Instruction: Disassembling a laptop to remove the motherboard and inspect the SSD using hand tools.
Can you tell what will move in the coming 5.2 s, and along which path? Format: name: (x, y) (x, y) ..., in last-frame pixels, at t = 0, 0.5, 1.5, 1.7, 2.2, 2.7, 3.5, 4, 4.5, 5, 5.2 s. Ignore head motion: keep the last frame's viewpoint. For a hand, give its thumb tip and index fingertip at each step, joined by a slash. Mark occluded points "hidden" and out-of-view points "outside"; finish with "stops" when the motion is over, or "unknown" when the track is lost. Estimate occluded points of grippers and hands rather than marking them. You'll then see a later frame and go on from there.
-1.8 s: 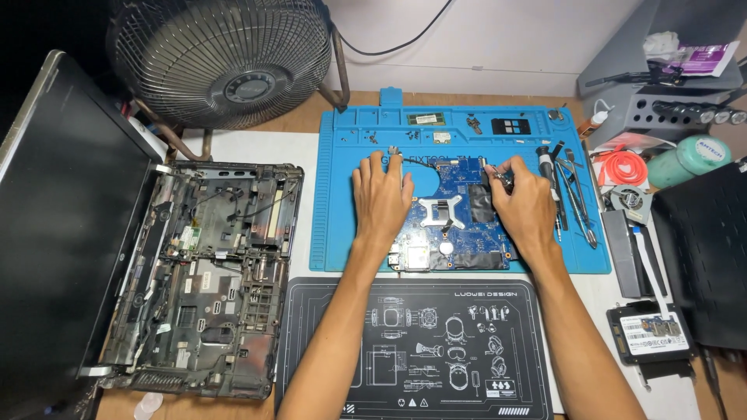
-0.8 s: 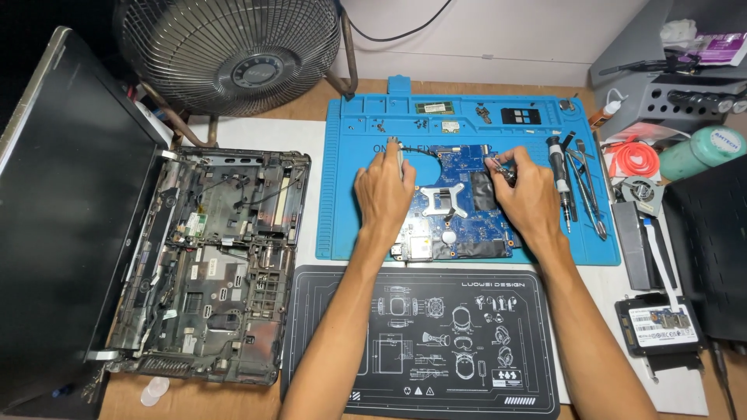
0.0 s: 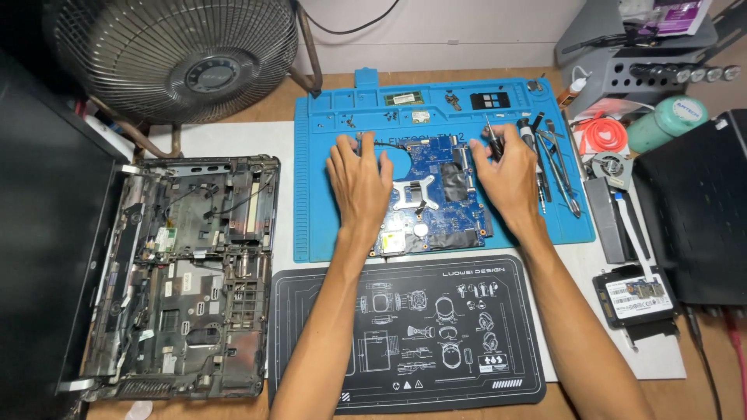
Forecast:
blue laptop motherboard: (427, 196) (427, 196) (432, 198) (430, 198) (432, 185) (351, 155) (403, 190) (414, 194) (412, 193) (397, 188) (398, 185)
left hand: (381, 156)/(371, 140) (420, 167)/(407, 160) (418, 167)/(402, 175) (418, 164)/(403, 174) (414, 148)/(405, 173) (363, 145)/(396, 155) (402, 170)/(439, 185) (393, 179)/(446, 201) (328, 118)/(355, 129) (346, 140)/(343, 137) (342, 139)/(333, 129)
right hand: (475, 143)/(484, 139) (480, 148)/(485, 131) (475, 145)/(482, 133) (476, 144)/(483, 132) (478, 134)/(488, 127) (483, 128)/(490, 122) (476, 134)/(471, 119) (464, 146)/(449, 139) (468, 144)/(459, 138) (455, 144)/(459, 134) (452, 145)/(459, 132)

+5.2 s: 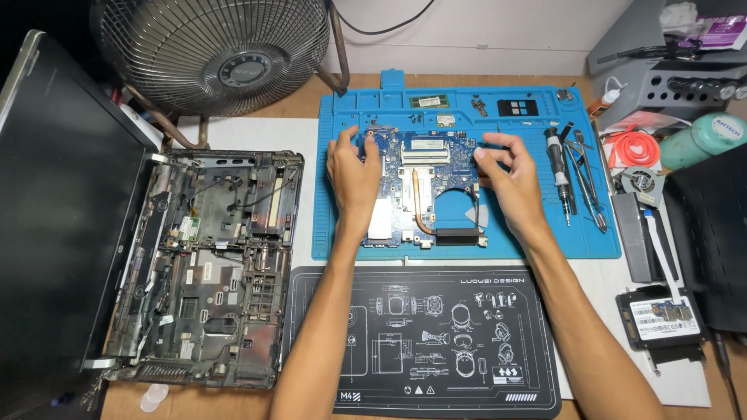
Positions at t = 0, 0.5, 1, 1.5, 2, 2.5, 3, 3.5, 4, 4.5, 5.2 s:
SSD with green and white labels: (662, 317) (662, 317) (662, 317) (662, 317) (662, 317) (651, 320) (632, 311) (625, 313) (633, 310) (622, 307) (510, 191)
black metal drive caddy: (675, 351) (675, 351) (675, 351) (675, 351) (675, 351) (675, 351) (675, 351) (675, 351) (675, 351) (673, 358) (587, 294)
small USB board with white ribbon cable: (671, 310) (671, 310) (671, 310) (671, 310) (671, 310) (671, 310) (649, 306) (647, 296) (642, 244) stops
left hand: (367, 140)/(358, 129) (380, 150)/(366, 133) (406, 147)/(402, 133) (521, 197)/(524, 194) (635, 304)/(637, 295) (647, 307)/(648, 280) (627, 309)/(625, 280) (628, 315)/(624, 287) (632, 311)/(627, 289) (619, 304)/(613, 286) (499, 186)/(497, 173)
right hand: (479, 152)/(486, 139) (464, 159)/(473, 142) (467, 160)/(469, 148) (534, 207)/(535, 191) (662, 345)/(725, 332) (619, 347)/(694, 321) (607, 340)/(679, 312) (648, 310)/(670, 304) (658, 307)/(687, 302) (621, 353)/(705, 321) (596, 292)/(604, 269)

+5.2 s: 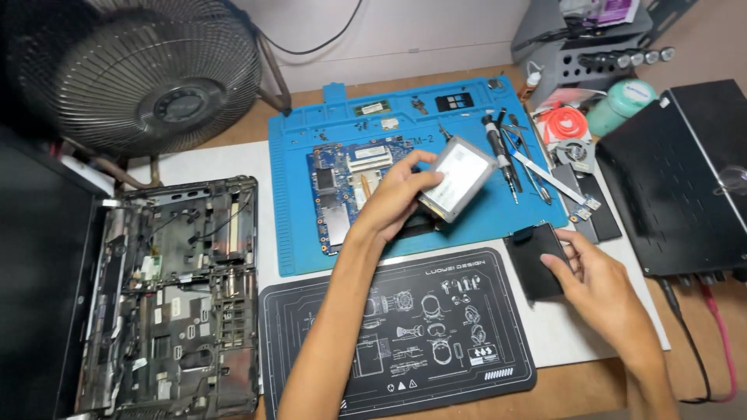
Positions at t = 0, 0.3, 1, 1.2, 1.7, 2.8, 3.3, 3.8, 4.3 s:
SSD with green and white labels: (456, 178) (372, 149) (361, 161) (357, 160) (367, 186) (430, 109) (431, 111) (411, 115) (385, 131)
black metal drive caddy: (538, 261) (499, 204) (385, 134) (377, 145) (375, 201) (346, 161) (324, 154) (345, 150) (348, 144)
left hand: (443, 176)/(440, 164) (363, 148)/(368, 130) (354, 152)/(364, 145) (351, 150)/(359, 144) (376, 172)/(375, 173) (345, 156)/(335, 137) (282, 145)/(317, 121) (337, 145)/(345, 120) (359, 153)/(348, 110)
right hand: (548, 259)/(554, 237) (515, 186)/(513, 190) (392, 149)/(398, 125) (393, 135)/(404, 115) (377, 166)/(373, 146) (435, 125)/(429, 111) (464, 99)/(419, 107) (411, 128)/(423, 92) (373, 160)/(405, 98)

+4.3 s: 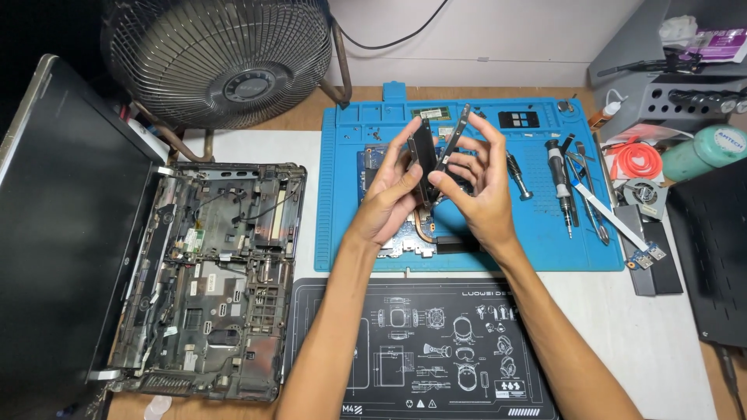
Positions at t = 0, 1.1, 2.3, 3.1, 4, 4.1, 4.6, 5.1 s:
SSD with green and white labels: (451, 146) (425, 156) (428, 156) (407, 162) (388, 172) stops
black metal drive caddy: (423, 161) (414, 156) (415, 153) (398, 137) (376, 145) stops
left hand: (422, 165)/(415, 118) (413, 164)/(410, 118) (415, 164)/(416, 119) (421, 155)/(420, 144) (419, 167)/(411, 141) stops
right hand: (433, 174)/(478, 115) (410, 192)/(431, 131) (407, 191)/(434, 130) (411, 186)/(420, 149) (419, 186)/(417, 179) stops

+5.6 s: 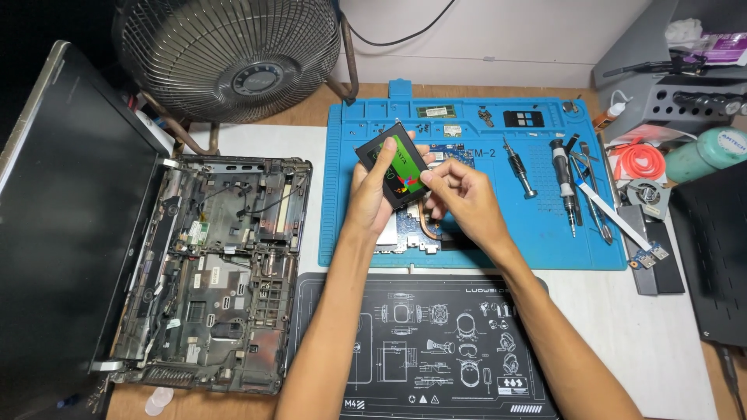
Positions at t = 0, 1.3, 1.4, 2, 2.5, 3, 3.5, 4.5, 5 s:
small black precision screwdriver: (518, 168) hidden hidden hidden hidden hidden hidden (518, 152) (530, 133)
SSD with green and white labels: (397, 168) (397, 177) (398, 178) (394, 170) (397, 164) (398, 159) (389, 154) (389, 143) (431, 154)
black metal drive caddy: (383, 136) (410, 167) (411, 167) (407, 158) (409, 151) (410, 144) (406, 146) (405, 135) (423, 136)
left hand: (393, 141)/(412, 132) (371, 139)/(398, 137) (374, 139)/(398, 135) (382, 139)/(395, 137) (395, 150)/(401, 132) (390, 145)/(397, 126) (379, 141)/(383, 133) (404, 153)/(385, 125) (430, 171)/(422, 157)
right hand: (424, 177)/(423, 185) (411, 61)/outside (403, 31)/outside (401, 24)/outside (398, 15)/outside (426, 48)/outside (511, 154)/(512, 140) (514, 164)/(523, 165) (520, 136)/(528, 139)

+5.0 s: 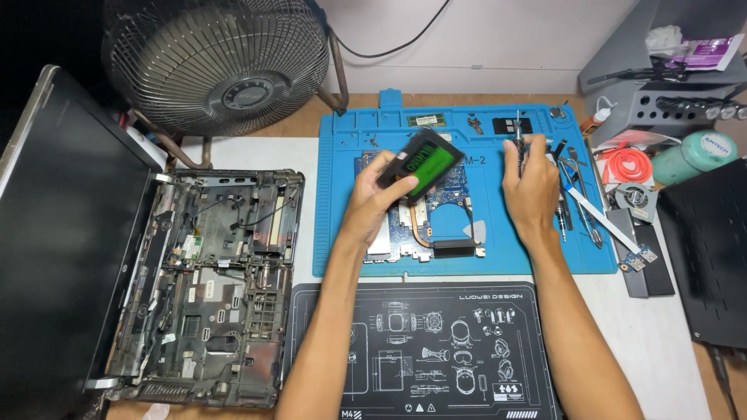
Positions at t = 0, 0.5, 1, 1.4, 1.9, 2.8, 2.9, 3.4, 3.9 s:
small black precision screwdriver: (519, 142) (492, 157) (492, 159) (491, 160) (394, 156) (412, 162) (431, 162) (479, 181) (469, 183)
SSD with green and white labels: (421, 166) (392, 175) (358, 163) (322, 162) (318, 162) (338, 162) (344, 162) (408, 181) (411, 185)
black metal drive caddy: (413, 148) (409, 173) (373, 152) (335, 149) (331, 156) (354, 157) (361, 157) (414, 152) (419, 157)
left hand: (421, 183)/(413, 168) (384, 160)/(388, 145) (367, 153)/(352, 134) (332, 148)/(288, 148) (323, 159)/(287, 153) (351, 153)/(279, 129) (351, 153)/(300, 119) (421, 174)/(431, 165) (427, 179)/(433, 172)
right hand: (510, 144)/(518, 147) (480, 161)/(492, 154) (478, 162)/(490, 155) (473, 164)/(483, 153) (395, 168)/(387, 152) (404, 171)/(397, 155) (426, 170)/(417, 155) (478, 189)/(468, 175) (465, 192)/(456, 175)

